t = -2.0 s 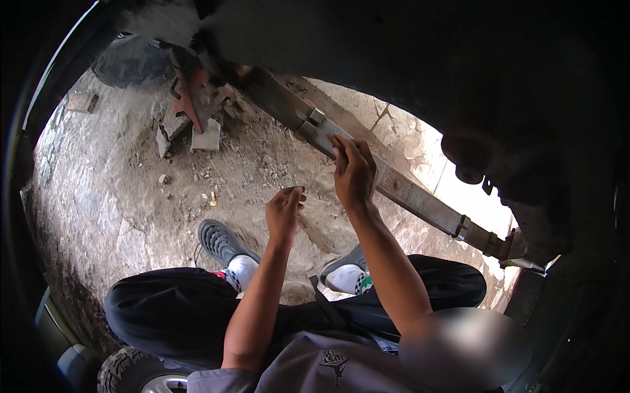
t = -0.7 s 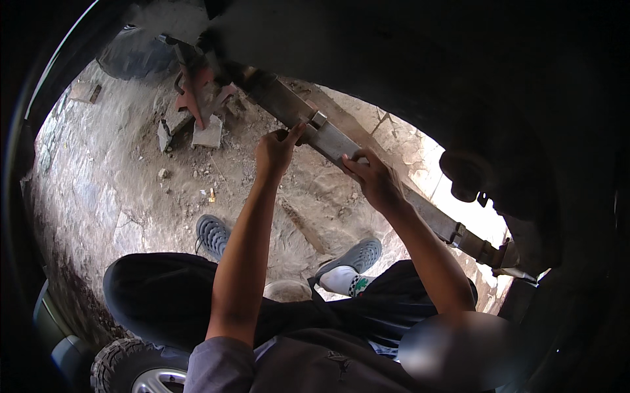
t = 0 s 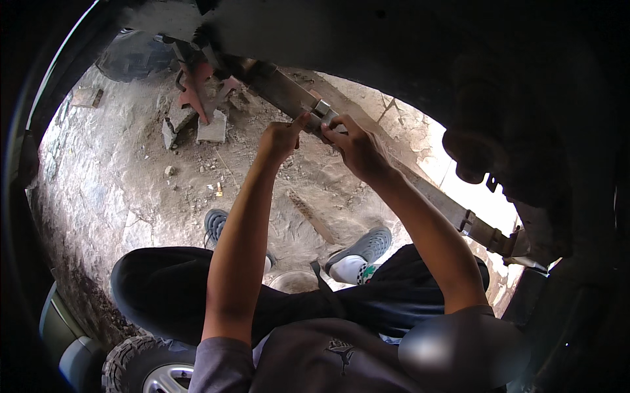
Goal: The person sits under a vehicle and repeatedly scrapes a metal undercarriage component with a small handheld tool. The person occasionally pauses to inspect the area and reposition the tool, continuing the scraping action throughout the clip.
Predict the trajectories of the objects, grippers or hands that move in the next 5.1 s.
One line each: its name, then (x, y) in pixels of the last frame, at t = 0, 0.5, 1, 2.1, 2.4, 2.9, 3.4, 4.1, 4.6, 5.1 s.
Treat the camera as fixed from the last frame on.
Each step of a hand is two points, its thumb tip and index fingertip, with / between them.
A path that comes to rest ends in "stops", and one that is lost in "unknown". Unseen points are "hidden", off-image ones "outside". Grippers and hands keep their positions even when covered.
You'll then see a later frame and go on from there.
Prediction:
folded dark brown sandpaper: (330, 131) (348, 138) (358, 150) (373, 159) (328, 129) (332, 125) (325, 221) (330, 218) (332, 210) (336, 209)
left hand: (307, 114)/(292, 148) (309, 115)/(286, 144) (309, 113)/(285, 143) (309, 114)/(285, 143) (305, 112)/(282, 143) (307, 113)/(286, 144) (303, 182)/(309, 203) (330, 204)/(326, 204) (323, 197)/(323, 197) (335, 197)/(332, 192)
right hand: (335, 140)/(321, 130) (347, 146)/(332, 136) (353, 156)/(339, 142) (370, 164)/(357, 156) (334, 144)/(322, 134) (335, 136)/(324, 128) (323, 222)/(322, 217) (333, 213)/(329, 207) (343, 206)/(337, 201) (342, 203)/(339, 196)

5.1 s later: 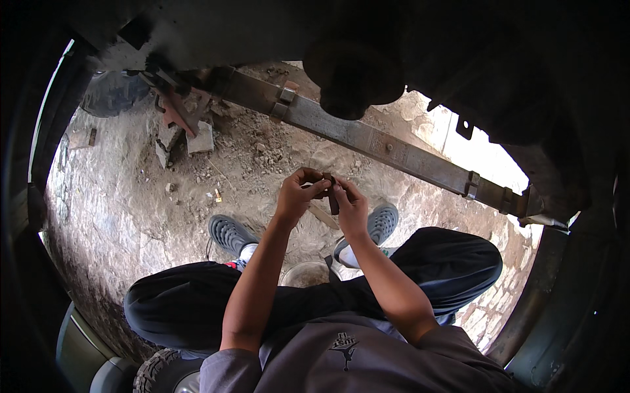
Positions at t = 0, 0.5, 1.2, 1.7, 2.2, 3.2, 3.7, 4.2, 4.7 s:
folded dark brown sandpaper: (331, 193) (327, 183) (324, 166) (256, 169) (323, 216) (331, 119) (319, 111) (309, 104) (332, 112)
left hand: (325, 181)/(323, 176) (317, 173)/(315, 167) (310, 160)/(314, 152) (247, 168)/(252, 156) (314, 202)/(316, 185) (282, 124)/(290, 87) (295, 125)/(303, 90) (285, 127)/(293, 91) (277, 123)/(293, 91)
right hand: (336, 186)/(333, 179) (323, 190)/(322, 175) (332, 160)/(326, 155) (262, 170)/(255, 161) (334, 184)/(299, 178) (328, 128)/(329, 117) (305, 109)/(308, 99) (303, 113)/(308, 102) (318, 120)/(327, 112)

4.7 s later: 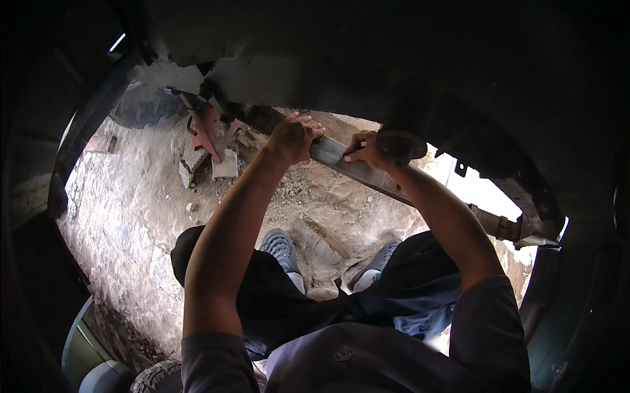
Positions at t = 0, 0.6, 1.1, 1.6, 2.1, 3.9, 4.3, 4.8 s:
folded dark brown sandpaper: (354, 151) (358, 149) (340, 144) (342, 146) (357, 210) (350, 166) (338, 154) (338, 154)
left hand: (306, 157)/(322, 130) (308, 156)/(324, 128) (311, 156)/(328, 127) (317, 160)/(325, 130) (357, 217)/(353, 196) (319, 148)/(316, 167) (315, 143)/(309, 163) (316, 146)/(307, 165)
right hand: (342, 158)/(350, 151) (345, 156)/(352, 150) (333, 150)/(339, 144) (337, 146)/(335, 130) (356, 216)/(357, 203) (349, 172)/(344, 161) (343, 164)/(332, 152) (340, 161)/(328, 154)

